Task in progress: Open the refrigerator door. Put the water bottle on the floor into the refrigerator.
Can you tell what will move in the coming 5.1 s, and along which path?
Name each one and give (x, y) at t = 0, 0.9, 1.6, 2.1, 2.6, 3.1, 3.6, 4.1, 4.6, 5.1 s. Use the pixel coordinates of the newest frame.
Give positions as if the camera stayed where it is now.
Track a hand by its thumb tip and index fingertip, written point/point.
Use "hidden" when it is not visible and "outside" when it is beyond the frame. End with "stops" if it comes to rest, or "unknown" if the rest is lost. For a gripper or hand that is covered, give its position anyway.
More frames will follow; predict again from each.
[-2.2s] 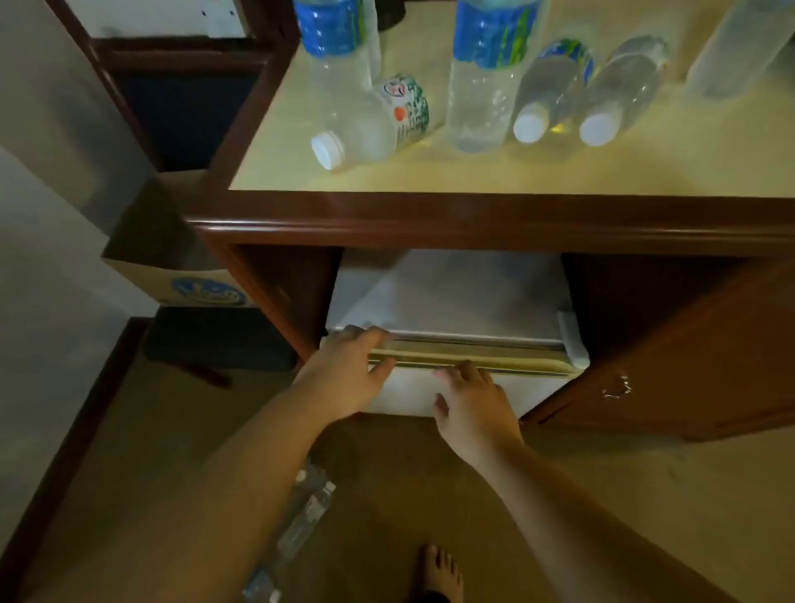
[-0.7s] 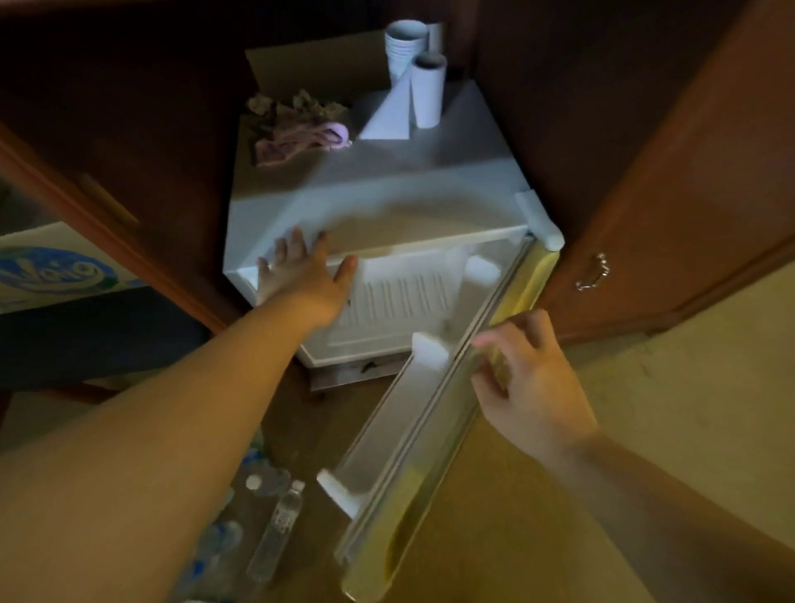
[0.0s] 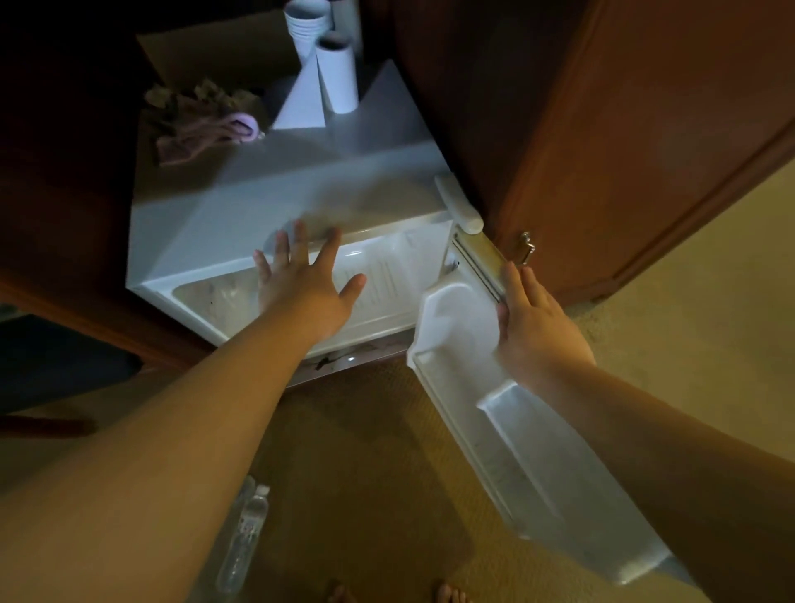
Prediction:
white mini fridge door: (534, 429) (604, 364) (462, 305) stops
water bottle with blue label: (223, 496) (223, 496) (223, 496) (223, 496) (223, 496) (223, 493) (249, 400) (341, 297) (376, 250) (384, 255)
water bottle with blue-green label: hidden hidden (168, 563) (168, 563) (168, 563) (173, 558) (192, 443) (278, 359) (290, 328) (298, 315)
left hand: (361, 272)/(334, 225) (365, 283)/(333, 222) (213, 512)/(173, 475) outside (117, 590)/(90, 580) (160, 561)/(154, 550) (184, 441)/(173, 431) (277, 348)/(271, 328) (289, 311)/(280, 295) (300, 295)/(288, 279)
right hand: (503, 301)/(510, 264) (503, 296)/(536, 243) (298, 423)/(279, 358) (121, 563)/(90, 525) (200, 530)/(165, 515) (214, 496)/(205, 490) (239, 395)/(234, 382) (338, 282)/(344, 276) (371, 237)/(381, 233) (371, 277)/(395, 251)

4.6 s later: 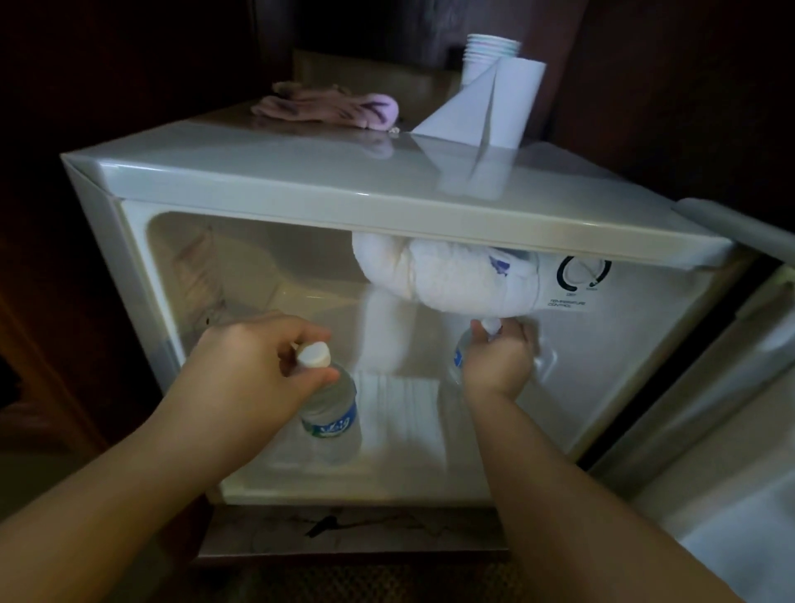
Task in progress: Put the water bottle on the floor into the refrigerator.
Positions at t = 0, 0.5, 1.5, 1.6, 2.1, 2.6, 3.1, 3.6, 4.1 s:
water bottle with blue-green label: (327, 404) (342, 393) (387, 378) (389, 379) (409, 365) (447, 358) (449, 346) (451, 346) (443, 352)
left hand: (336, 373)/(332, 337) (357, 361)/(349, 329) (397, 343)/(388, 315) (398, 343)/(390, 316) (422, 325)/(414, 311) (464, 328)/(457, 318) (466, 356)/(451, 319) (470, 357)/(445, 311) (268, 501)/(269, 486)
right hand: (476, 326)/(489, 327) (458, 387)/(507, 358) (469, 360)/(523, 333) (469, 365)/(525, 336) (423, 434)/(442, 409) (423, 435)/(439, 411) (425, 435)/(441, 412) (424, 435)/(440, 412) (355, 443)/(354, 429)

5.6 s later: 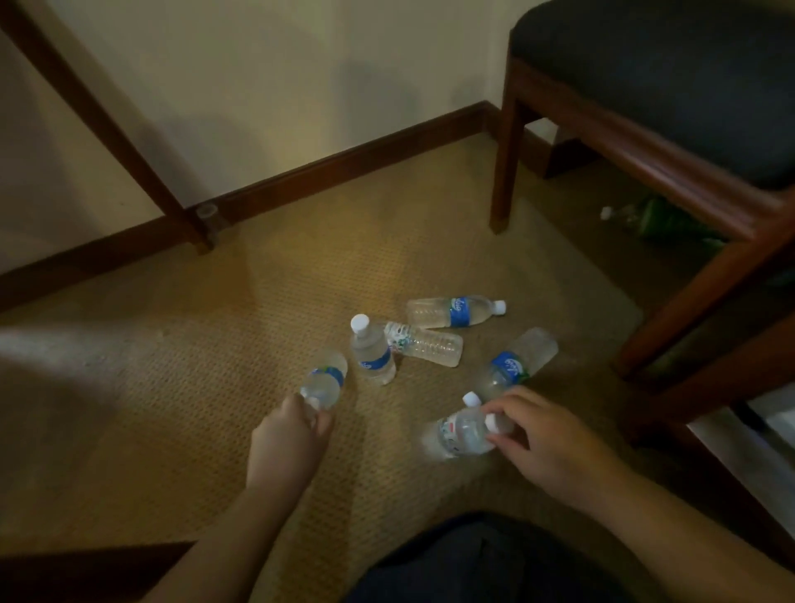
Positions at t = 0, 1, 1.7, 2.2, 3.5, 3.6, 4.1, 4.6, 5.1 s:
water bottle with white and red label: (462, 434) outside outside outside outside stops
water bottle with blue label: (323, 382) outside outside outside outside outside outside outside outside
left hand: (324, 407)/(310, 416) outside unknown
right hand: (490, 431)/(476, 407) outside outside outside outside outside outside outside outside

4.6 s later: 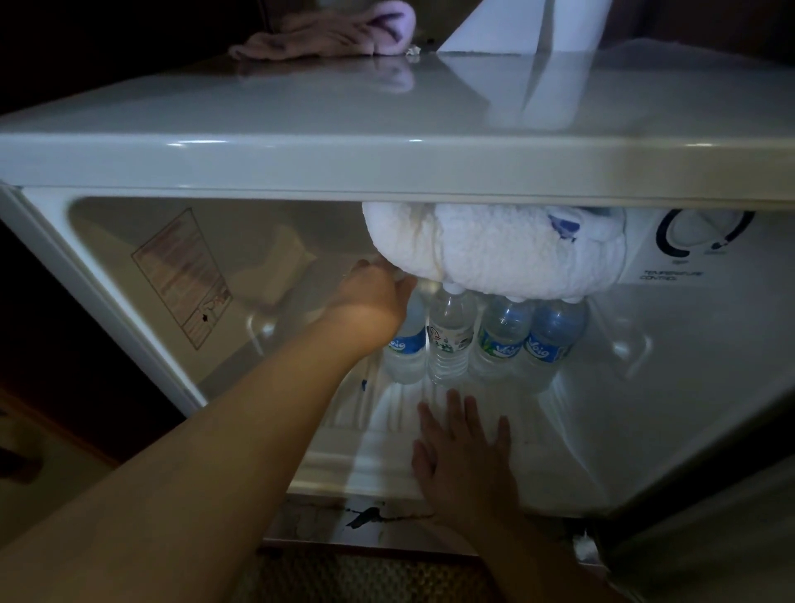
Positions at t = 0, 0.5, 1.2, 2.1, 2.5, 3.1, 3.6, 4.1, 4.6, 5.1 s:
water bottle with blue-green label: outside outside outside outside (188, 581) (346, 344) (355, 329) (355, 331) (364, 331) (364, 331)
water bottle with plain blue label: hidden hidden outside outside outside (112, 546) (151, 525) (249, 437) (322, 363) (322, 349)
left hand: (406, 274)/(388, 293) (357, 376)/(355, 339) outside outside outside (96, 523)/(124, 455) (140, 478)/(160, 415) (248, 370)/(244, 328) (314, 316)/(314, 306) (309, 309)/(320, 301)
right hand: (419, 452)/(425, 419) (419, 442)/(426, 404) outside outside/(79, 585) (147, 550)/(138, 534) (327, 318)/(341, 304) (332, 288)/(349, 271) (352, 325)/(339, 272) (405, 446)/(407, 400) (407, 446)/(408, 403)

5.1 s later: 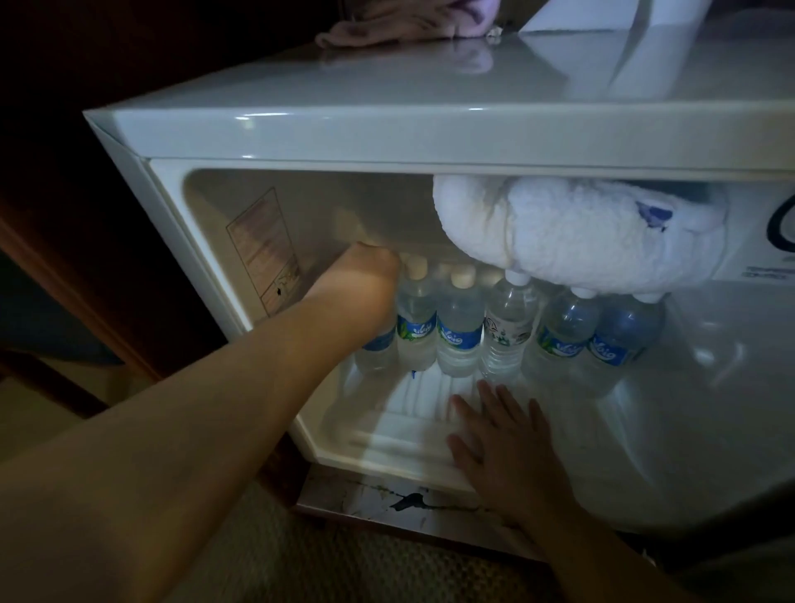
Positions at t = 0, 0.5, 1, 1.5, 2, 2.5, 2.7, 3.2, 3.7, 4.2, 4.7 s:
water bottle with plain blue label: (378, 333) (379, 311) (377, 319) (372, 310) stops
water bottle with blue label: (81, 571) (81, 571) (81, 571) (81, 571) (81, 571) (81, 571) (76, 570) (92, 556) (197, 559) (313, 524) (547, 440)
water bottle with white and green label: outside outside outside outside outside outside outside outside outside (182, 555) (300, 486)
left hand: (369, 293)/(379, 285) (376, 278)/(381, 264) (373, 279)/(375, 260) (241, 497)/(242, 476) outside outside outside outside (45, 592)/(71, 547) (142, 528)/(185, 476) (289, 457)/(320, 395)
right hand: (456, 437)/(457, 395) (453, 439)/(455, 399) (454, 437)/(457, 395) (441, 451)/(458, 445) outside (129, 567)/(87, 524) (141, 553)/(106, 513) (124, 556)/(137, 552) (169, 536)/(171, 518) (300, 505)/(303, 486) (552, 389)/(556, 384)

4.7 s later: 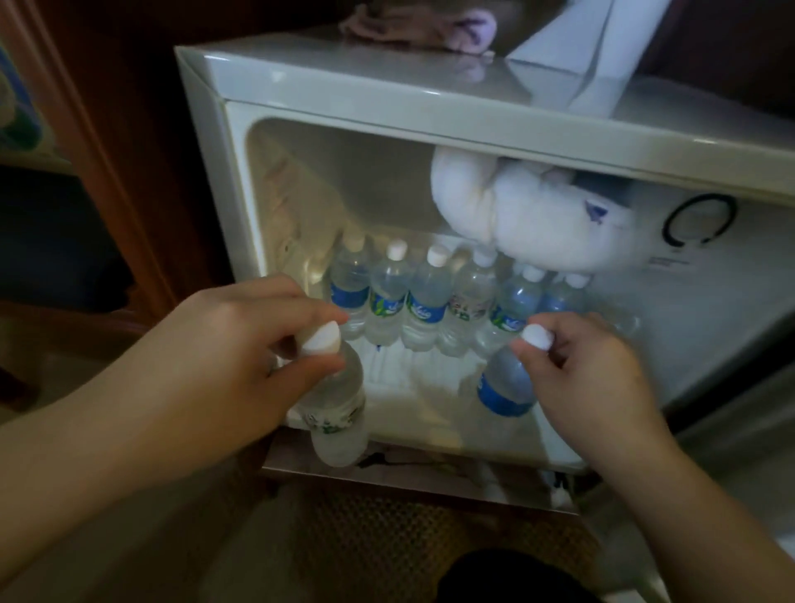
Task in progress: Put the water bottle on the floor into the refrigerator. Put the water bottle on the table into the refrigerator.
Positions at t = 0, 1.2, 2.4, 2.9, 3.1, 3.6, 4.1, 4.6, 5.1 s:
water bottle with blue label: (509, 383) (563, 346) stops
water bottle with white and green label: (333, 400) (457, 358) (515, 342) (515, 338) (516, 338) (514, 337) (514, 337) (514, 337) hidden
left hand: (338, 367)/(356, 323) (486, 318)/(491, 288) (551, 302)/(544, 292) (547, 307)/(530, 283) (548, 301)/(534, 279) (515, 262)/(496, 265) (438, 61)/(407, 55) (461, 48)/(410, 39) unknown
right hand: (519, 339)/(521, 337) (696, 192)/(672, 207) (733, 87)/(686, 88) (730, 95)/(689, 85) (713, 116)/(692, 87) (733, 87)/(695, 75) (743, 92)/(698, 78) (722, 106)/(710, 75) unknown

